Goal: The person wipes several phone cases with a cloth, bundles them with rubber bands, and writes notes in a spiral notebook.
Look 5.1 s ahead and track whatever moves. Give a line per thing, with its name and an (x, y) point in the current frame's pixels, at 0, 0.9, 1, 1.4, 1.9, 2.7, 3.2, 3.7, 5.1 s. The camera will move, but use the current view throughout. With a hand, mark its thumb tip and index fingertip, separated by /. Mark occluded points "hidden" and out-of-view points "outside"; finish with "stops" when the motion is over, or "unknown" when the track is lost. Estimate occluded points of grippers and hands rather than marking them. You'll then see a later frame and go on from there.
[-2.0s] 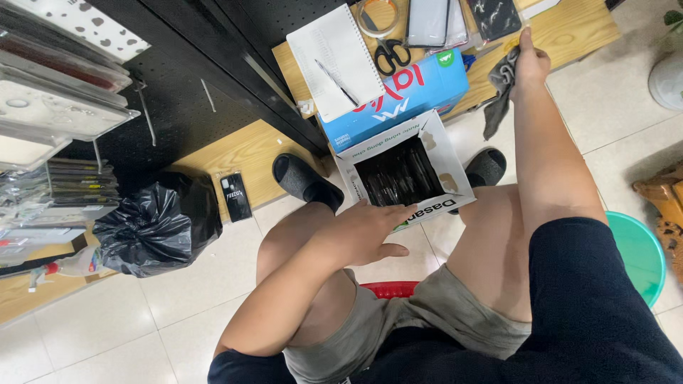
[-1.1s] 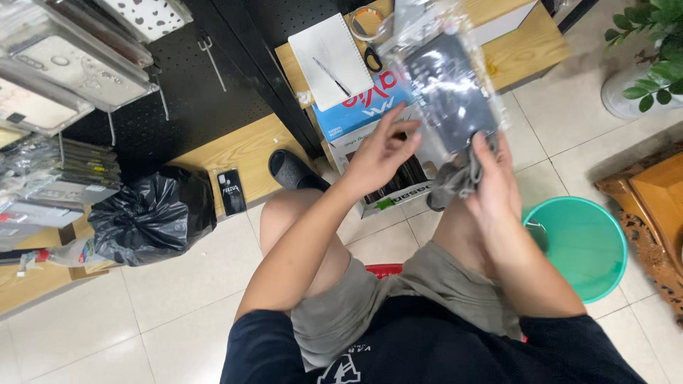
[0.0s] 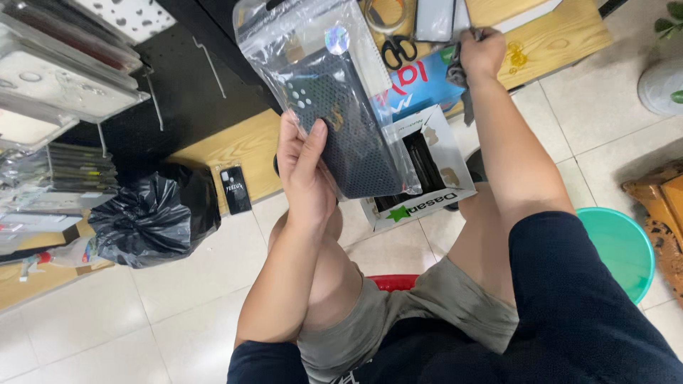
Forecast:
gray cloth: (460, 79) (473, 71) (478, 69) (468, 146) (501, 233) (490, 230) (507, 251) (453, 273) (460, 248)
black phone cases in clear plastic bags: (336, 117) (350, 124) (353, 120) (377, 133) (449, 220) (457, 234) (439, 235) (434, 209) (439, 220)
left hand: (319, 126)/(315, 105) (332, 132)/(329, 116) (334, 130)/(328, 128) (363, 138)/(358, 117) (441, 243)/(449, 170) (446, 256)/(471, 230) (441, 235)/(430, 196) (465, 248)/(455, 250) (447, 234)/(463, 216)
right hand: (463, 33)/(466, 39) (484, 22)/(488, 32) (497, 14)/(494, 31) (470, 122)/(478, 105) (519, 215)/(536, 201) (512, 195)/(509, 179) (555, 232)/(545, 194) (459, 254)/(460, 221) (483, 230)/(471, 194)

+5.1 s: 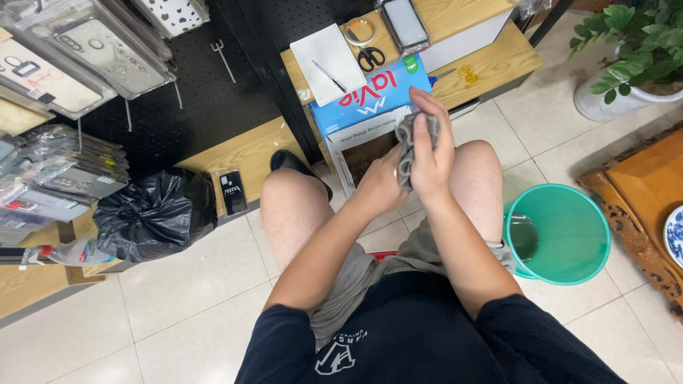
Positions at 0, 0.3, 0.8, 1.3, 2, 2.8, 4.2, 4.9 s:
gray cloth: (410, 141) (460, 127) (392, 165) (460, 139) (435, 141) (438, 177) (438, 147) (422, 147)
black phone cases in clear plastic bags: (402, 158) (434, 150) (384, 177) (426, 156) (419, 169) (395, 166) (395, 134) (404, 156)
left hand: (410, 169)/(421, 153) (415, 172)/(432, 134) (407, 172)/(408, 141) (412, 178)/(433, 136) (410, 183)/(432, 164) (398, 156)/(375, 107) (417, 150)/(398, 102) (429, 169)/(432, 115)
right hand: (422, 118)/(412, 98) (489, 82)/(470, 73) (399, 143)/(395, 111) (492, 101)/(468, 92) (455, 107)/(435, 102) (417, 154)/(422, 145) (439, 133)/(467, 102) (402, 153)/(424, 125)

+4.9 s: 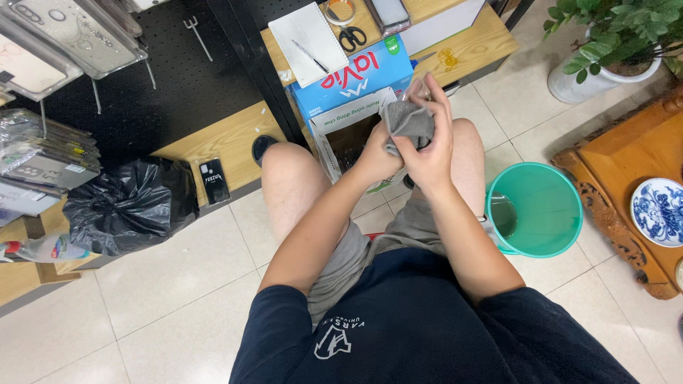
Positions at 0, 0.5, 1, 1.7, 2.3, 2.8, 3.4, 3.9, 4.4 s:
gray cloth: (409, 122) (427, 116) (468, 119) (449, 113) (434, 124) (404, 154) (349, 151) (369, 117) (439, 96)
black phone cases in clear plastic bags: (391, 133) (407, 141) (436, 144) (435, 139) (393, 125) (365, 124) (372, 114) (366, 146) (390, 128)
left hand: (415, 146)/(417, 90) (415, 164)/(429, 116) (415, 161)/(453, 120) (410, 164)/(437, 133) (402, 162)/(408, 145) (352, 112)/(389, 104) (343, 112)/(375, 105) (338, 126)/(388, 114) (388, 148)/(393, 93)
right hand: (390, 129)/(410, 100) (418, 110)/(443, 74) (491, 74)/(470, 83) (454, 91)/(442, 78) (416, 125)/(406, 128) (379, 145)/(385, 144) (349, 145)/(345, 105) (369, 110)/(376, 64) (472, 60)/(462, 30)

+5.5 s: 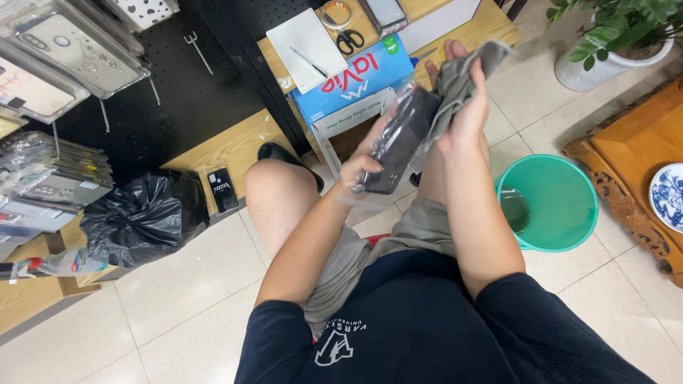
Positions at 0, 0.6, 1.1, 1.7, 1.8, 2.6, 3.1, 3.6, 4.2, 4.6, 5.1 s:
gray cloth: (457, 91) (387, 134) (442, 116) (419, 123) (389, 143) (403, 82) (402, 153) (407, 103) (396, 167) (402, 138) (455, 117)
black phone cases in clear plastic bags: (400, 141) (373, 125) (386, 121) (395, 127) (380, 120) (391, 134) (363, 117) (387, 134) (356, 114) (392, 128) (397, 133)
left hand: (381, 168)/(398, 109) (361, 148)/(373, 102) (376, 130)/(359, 83) (383, 128)/(391, 98) (364, 118)/(376, 93) (400, 149)/(395, 103) (344, 133)/(345, 94) (391, 163)/(394, 104) (340, 142)/(331, 83) (368, 168)/(377, 105) (387, 159)/(391, 102)
right hand: (476, 61)/(454, 47) (392, 124)/(407, 81) (453, 86)/(429, 61) (414, 104)/(399, 81) (385, 118)/(381, 96) (403, 77)/(417, 29) (396, 147)/(396, 101) (405, 110)/(425, 44) (396, 167)/(397, 118) (405, 128)/(424, 79) (481, 98)/(498, 51)

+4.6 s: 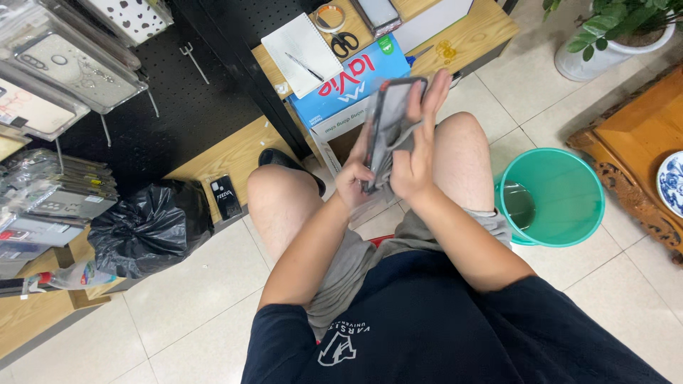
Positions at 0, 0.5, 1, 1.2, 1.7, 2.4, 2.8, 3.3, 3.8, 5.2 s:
gray cloth: (397, 141) (450, 117) (373, 157) (393, 129) (451, 115) (402, 115) (444, 106) (387, 163) (465, 99) (404, 122)
black phone cases in clear plastic bags: (388, 130) (393, 135) (378, 123) (388, 145) (392, 134) (389, 142) (392, 138) (384, 126) (407, 144) (368, 121)
left hand: (366, 171)/(372, 107) (384, 162)/(386, 104) (352, 138)/(374, 90) (367, 152)/(392, 107) (383, 142)/(374, 97) (397, 154)/(389, 101) (388, 170)/(377, 103) (370, 162)/(367, 101) (393, 173)/(394, 122) (341, 112)/(371, 111)
right hand: (399, 131)/(416, 81) (475, 97)/(490, 49) (373, 151)/(377, 109) (393, 130)/(405, 78) (477, 92)/(480, 57) (405, 119)/(415, 72) (465, 78)/(458, 47) (391, 151)/(406, 106) (496, 71)/(480, 36) (383, 115)/(392, 126)

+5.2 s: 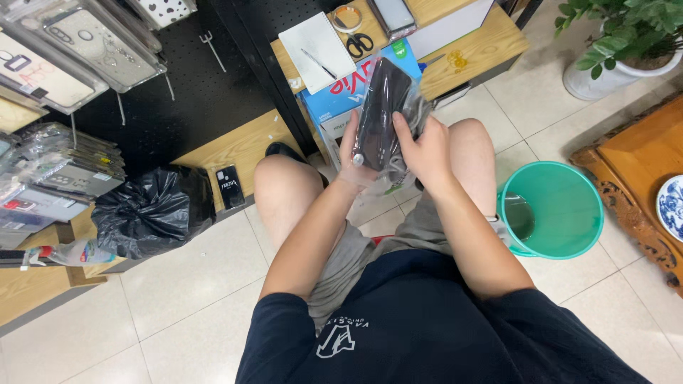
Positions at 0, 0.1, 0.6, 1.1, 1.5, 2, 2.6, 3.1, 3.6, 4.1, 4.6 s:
gray cloth: (416, 123) (408, 120) (390, 134) (389, 104) (426, 80) (384, 134) (443, 70) (386, 147) (452, 78) (462, 85) (448, 139)
black phone cases in clear plastic bags: (381, 119) (378, 119) (381, 114) (378, 143) (409, 145) (371, 117) (418, 144) (365, 114) (413, 141) (423, 146) (407, 143)
left hand: (355, 110)/(384, 111) (360, 112)/(382, 114) (357, 105)/(374, 95) (354, 131)/(384, 101) (401, 178)/(421, 116) (328, 123)/(354, 89) (406, 189)/(421, 126) (350, 137)/(357, 137) (388, 179)/(420, 123) (421, 156)/(410, 108) (418, 149)/(385, 129)
right hand: (397, 114)/(404, 126) (391, 116)/(410, 125) (361, 162)/(348, 131) (383, 124)/(380, 89) (447, 78)/(439, 53) (364, 178)/(356, 149) (465, 73)/(457, 44) (404, 154)/(405, 119) (461, 91)/(477, 56) (476, 102)/(484, 67) (465, 136)/(459, 95)

